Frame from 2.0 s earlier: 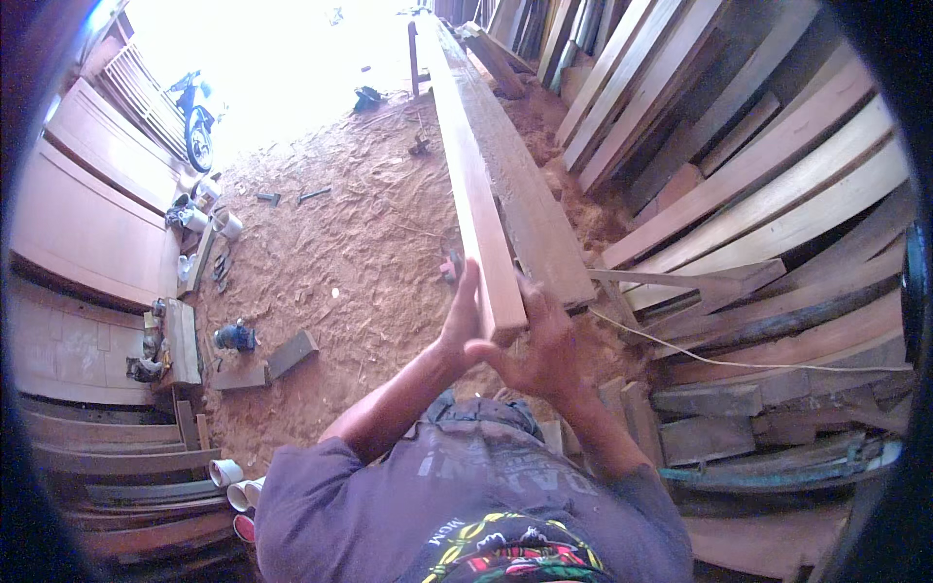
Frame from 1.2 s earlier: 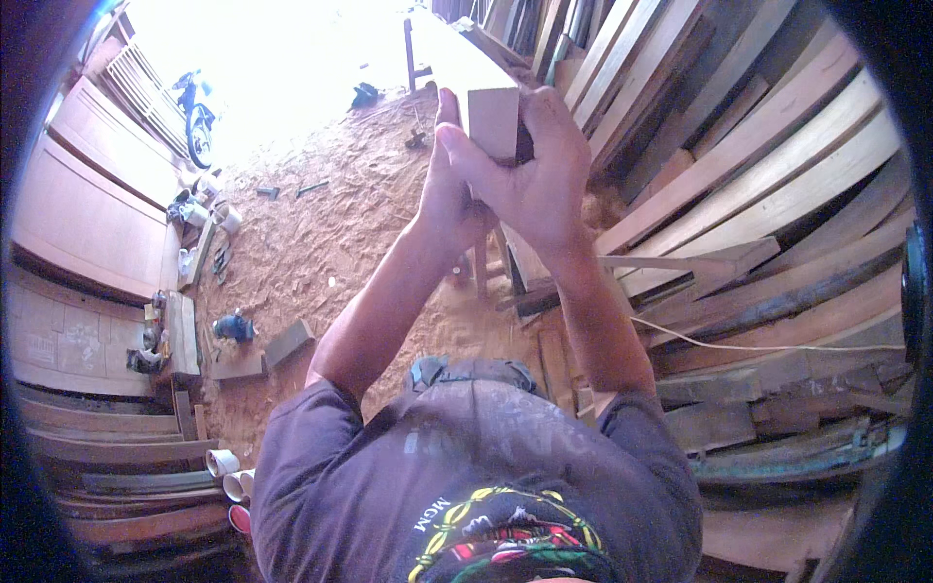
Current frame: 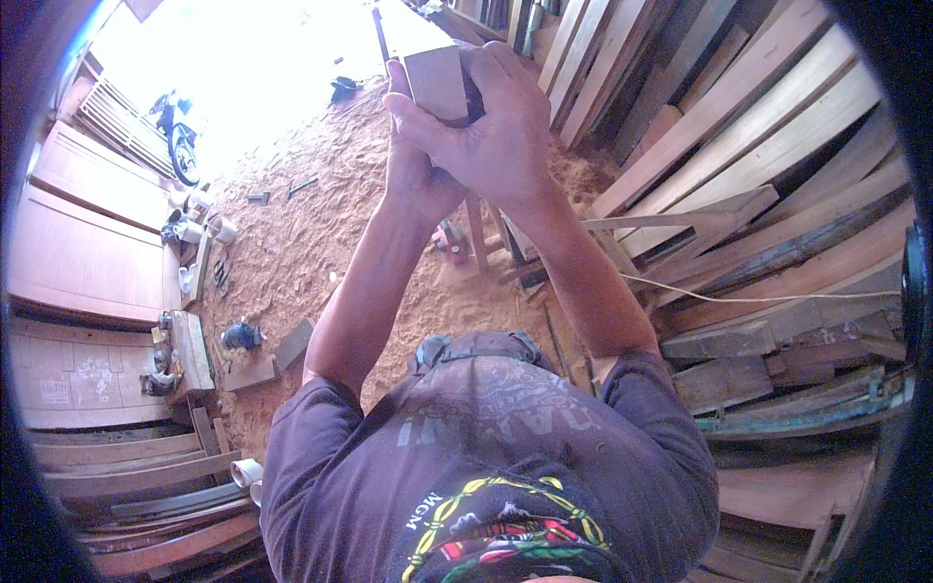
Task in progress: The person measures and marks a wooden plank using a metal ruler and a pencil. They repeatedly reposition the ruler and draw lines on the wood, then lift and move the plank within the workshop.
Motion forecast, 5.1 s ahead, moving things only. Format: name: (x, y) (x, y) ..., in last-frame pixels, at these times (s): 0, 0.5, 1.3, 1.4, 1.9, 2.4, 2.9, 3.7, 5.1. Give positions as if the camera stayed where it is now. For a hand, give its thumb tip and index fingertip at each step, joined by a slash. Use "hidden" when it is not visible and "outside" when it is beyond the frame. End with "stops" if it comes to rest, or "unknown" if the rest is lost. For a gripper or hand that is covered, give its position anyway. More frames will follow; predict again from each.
long planed reddish wooden beam: (418, 35) (444, 147) (445, 128) (452, 128) (476, 168) (489, 205) (489, 203) (479, 99) (448, 40)
left hand: (393, 85)/(466, 80) (470, 229)/(489, 231) (517, 296)/(484, 288) (531, 287)/(497, 281) (532, 287)/(504, 279) (466, 329)/(465, 336) (449, 335)/(449, 341) (359, 307)/(363, 315) (335, 151)/(337, 157)
right hand: (396, 109)/(441, 67) (477, 276)/(503, 245) (525, 300)/(515, 300) (536, 293)/(515, 303) (552, 294)/(535, 303) (535, 302)/(534, 292) (509, 308)/(538, 288) (583, 313)/(603, 302) (471, 82)/(491, 74)

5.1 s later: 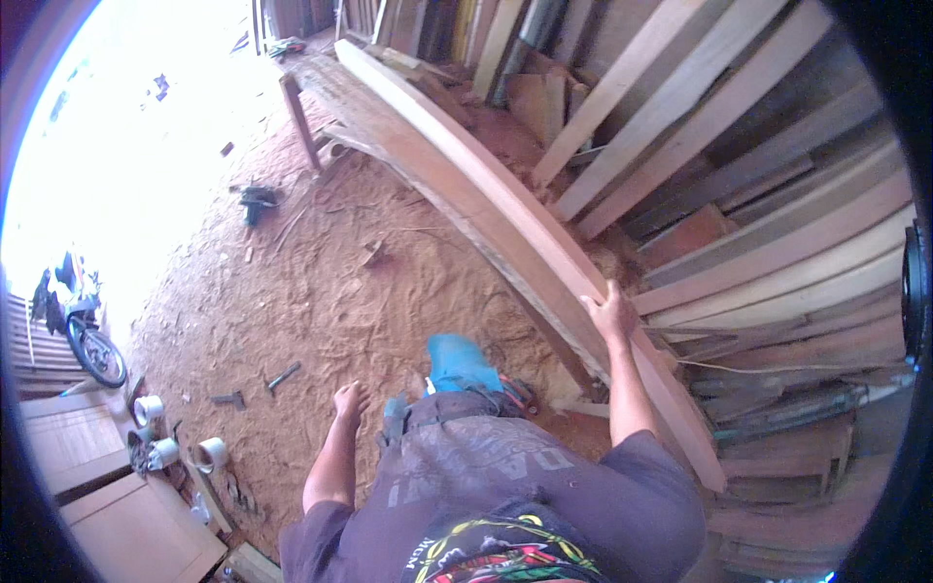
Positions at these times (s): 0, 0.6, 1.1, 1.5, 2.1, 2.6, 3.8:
long planed reddish wooden beam: (510, 197) (493, 194) (484, 220) (466, 218) (464, 230) stops
long pale wooden plank with knots: (627, 70) (627, 70) (627, 70) (627, 70) (611, 79) (634, 71) (678, 367)
left hand: (357, 380)/(360, 382) (387, 232)/(388, 236) (525, 64)/(524, 65) (601, 64)/(596, 60) (643, 70)/(632, 64) (638, 90)/(628, 85) (555, 205)/(576, 192)
right hand: (583, 300)/(607, 285) (554, 280)/(586, 262) (506, 247)/(529, 237) (506, 274)/(524, 257) (506, 291)/(517, 275) (520, 269)/(533, 255) (662, 216)/(666, 212)

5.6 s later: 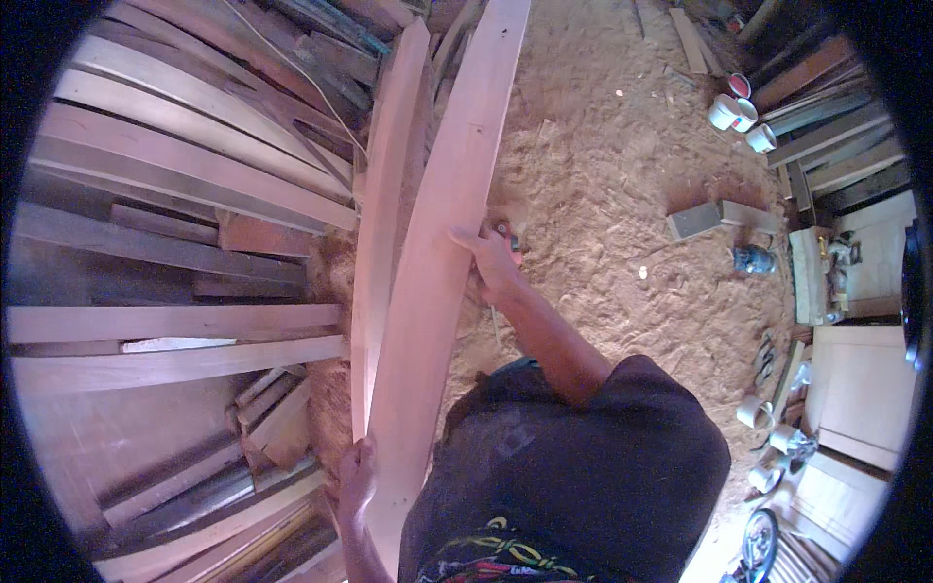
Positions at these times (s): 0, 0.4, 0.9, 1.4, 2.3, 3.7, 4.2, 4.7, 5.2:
long pale wooden plank with knots: (433, 284) (463, 293) (482, 352) (499, 430) (489, 457) (426, 336) (429, 280) (409, 262) (397, 278)
left hand: (367, 439)/(375, 448) (426, 418)/(428, 415) (462, 411)/(464, 403) (496, 413)/(489, 402) (501, 478)/(466, 472) (444, 414)/(414, 406) (437, 414)/(402, 407) (422, 416)/(395, 416) (407, 409)/(381, 415)
right hand: (452, 226)/(446, 221) (461, 227)/(477, 211) (492, 232)/(492, 209) (542, 257)/(525, 231) (565, 335)/(535, 270) (447, 257)/(445, 287) (464, 263)/(474, 273) (563, 291)/(567, 286) (624, 293)/(628, 302)

